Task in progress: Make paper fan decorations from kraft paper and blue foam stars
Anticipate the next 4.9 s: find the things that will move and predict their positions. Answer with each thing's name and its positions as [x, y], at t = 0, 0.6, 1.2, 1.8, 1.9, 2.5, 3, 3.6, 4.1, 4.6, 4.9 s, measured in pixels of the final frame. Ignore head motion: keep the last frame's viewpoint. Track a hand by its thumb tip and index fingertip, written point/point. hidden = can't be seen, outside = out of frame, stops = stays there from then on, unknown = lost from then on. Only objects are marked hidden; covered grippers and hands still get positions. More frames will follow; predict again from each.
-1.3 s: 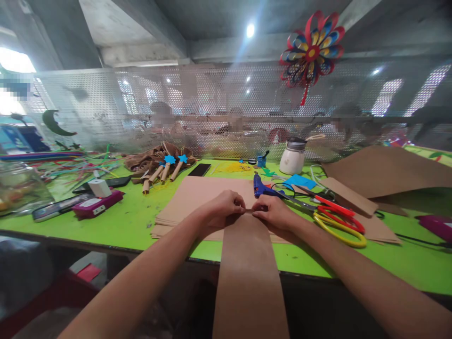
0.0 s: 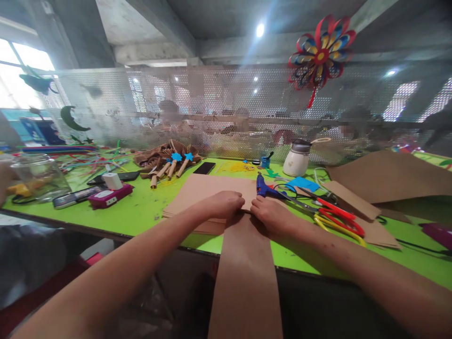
long kraft paper strip with a pleated end: [246, 271] [244, 267] [244, 257] [252, 258] [249, 257] [250, 256] [258, 258] [265, 262] [254, 259] [259, 259] [270, 251]
left hand: [236, 209]/[235, 212] [237, 200]/[240, 200] [253, 205]/[244, 211] [255, 204]/[254, 208] [255, 204]/[255, 207] [252, 202]/[250, 208] [252, 206]/[250, 212] [249, 212]/[247, 215] [255, 208]/[251, 213] [245, 210]/[247, 213] [248, 203]/[249, 204]
right hand: [255, 219]/[255, 218] [254, 217]/[254, 216] [256, 210]/[254, 212] [259, 204]/[260, 210] [260, 204]/[260, 210] [262, 204]/[262, 211] [261, 205]/[261, 212] [260, 210]/[263, 217] [259, 208]/[267, 217] [268, 205]/[269, 215] [275, 192]/[267, 190]

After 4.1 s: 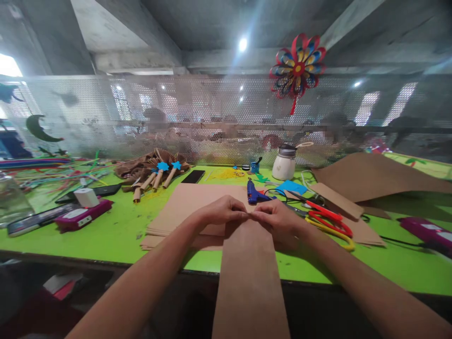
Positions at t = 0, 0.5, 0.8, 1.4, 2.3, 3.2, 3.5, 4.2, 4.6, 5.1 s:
long kraft paper strip with a pleated end: [250, 274] [255, 274] [265, 263] [265, 260] [250, 280] [249, 286] [249, 286] [251, 277] [262, 275] [267, 273]
left hand: [248, 218]/[244, 223] [238, 220]/[240, 223] [240, 213]/[241, 214] [249, 215]/[253, 220] [240, 222]/[242, 222] [225, 223]/[236, 224] [228, 222]/[232, 223] [242, 209]/[238, 221] [246, 217]/[240, 225] [250, 218]/[246, 226]
right hand: [252, 217]/[261, 226] [261, 214]/[262, 223] [266, 200]/[259, 198] [263, 215]/[261, 216] [250, 222]/[250, 224] [260, 224]/[260, 227] [259, 227]/[262, 230] [259, 225]/[256, 228] [259, 216]/[258, 223] [253, 212]/[252, 216]

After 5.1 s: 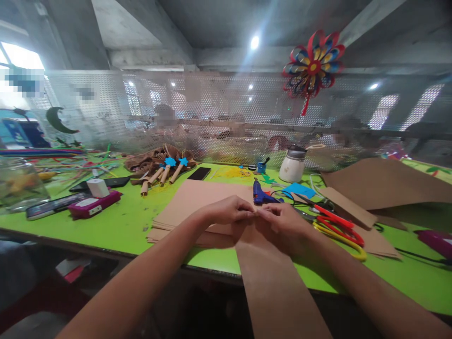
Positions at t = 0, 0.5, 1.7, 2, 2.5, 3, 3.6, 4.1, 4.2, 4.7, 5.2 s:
long kraft paper strip with a pleated end: [272, 275] [274, 274] [268, 275] [275, 278] [271, 276] [275, 270] [276, 267] [239, 280] [244, 275] [253, 267] [250, 277]
left hand: [257, 218]/[251, 226] [252, 216]/[247, 223] [249, 217]/[242, 223] [253, 221]/[248, 226] [249, 213]/[241, 220] [246, 213]/[243, 219] [256, 215]/[261, 219] [254, 217]/[252, 224] [252, 216]/[251, 222] [245, 215]/[246, 218] [244, 217]/[246, 217]
right hand: [260, 212]/[258, 216] [261, 208]/[262, 215] [270, 213]/[266, 216] [262, 218]/[264, 227] [269, 209]/[275, 218] [279, 198]/[269, 199] [271, 212]/[266, 219] [256, 219]/[256, 226] [256, 217]/[257, 222] [258, 217]/[255, 219] [254, 217]/[256, 223]

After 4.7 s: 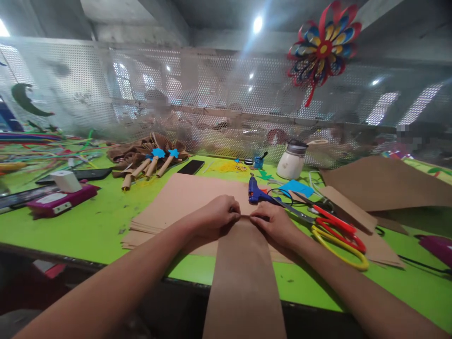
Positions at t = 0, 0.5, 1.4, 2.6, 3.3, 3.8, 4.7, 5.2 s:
long kraft paper strip with a pleated end: [244, 275] [240, 286] [236, 289] [234, 292] [243, 289] [235, 290] stops
left hand: [237, 216]/[239, 219] [237, 219]/[239, 218] [223, 217]/[232, 219] [220, 215]/[224, 218] [217, 213]/[223, 216] [223, 216]/[224, 217] [221, 217]/[232, 216] [244, 213]/[235, 218]
right hand: [251, 218]/[249, 220] [248, 219]/[249, 225] [257, 221]/[255, 221] [256, 224]/[255, 227] [258, 221]/[258, 227] [256, 219]/[254, 223] [252, 224]/[251, 229] [253, 228]/[250, 230]

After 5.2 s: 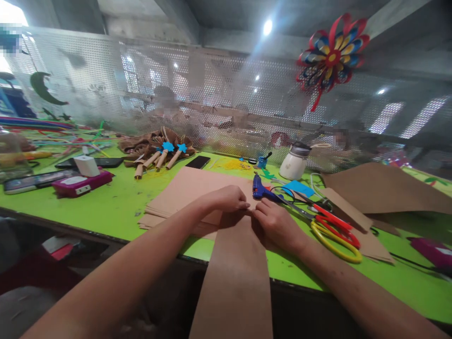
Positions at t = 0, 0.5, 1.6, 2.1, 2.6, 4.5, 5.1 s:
long kraft paper strip with a pleated end: [237, 273] [237, 271] [255, 269] [260, 273] [265, 275] [259, 260] [253, 267]
left hand: [249, 205]/[240, 210] [250, 209]/[239, 216] [254, 213]/[250, 218] [250, 217]/[246, 221] [248, 218]/[239, 219] [264, 218]/[265, 221] [255, 201]/[253, 210]
right hand: [257, 218]/[254, 221] [256, 217]/[249, 216] [259, 207]/[266, 218] [259, 212]/[262, 220] [263, 209]/[267, 217] [270, 214]/[266, 214] [257, 215]/[267, 227]

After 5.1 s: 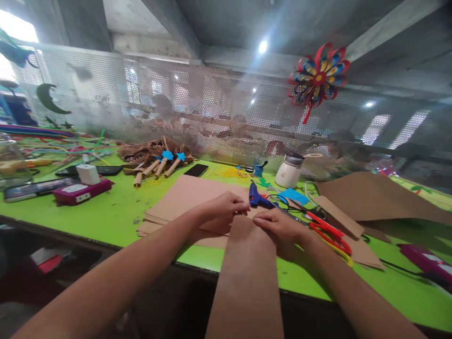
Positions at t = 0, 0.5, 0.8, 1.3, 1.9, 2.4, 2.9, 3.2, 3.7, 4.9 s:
long kraft paper strip with a pleated end: [249, 275] [251, 286] [250, 287] [245, 287] [247, 291] [247, 290] [249, 288] [249, 290] [249, 288] [257, 283]
left hand: [250, 209]/[249, 217] [244, 220]/[246, 224] [244, 222]/[245, 224] [243, 225]/[246, 228] [238, 222]/[238, 224] [238, 224]/[236, 228] [233, 230]/[233, 232] [232, 230]/[232, 232] [252, 211]/[239, 220] [264, 226]/[256, 233]
right hand: [253, 222]/[262, 235] [251, 221]/[252, 227] [252, 224]/[250, 226] [254, 226]/[256, 230] [255, 226]/[255, 231] [258, 230]/[261, 234] [265, 232]/[263, 237] [267, 233]/[266, 238] [267, 231]/[266, 238] [267, 228]/[265, 236]

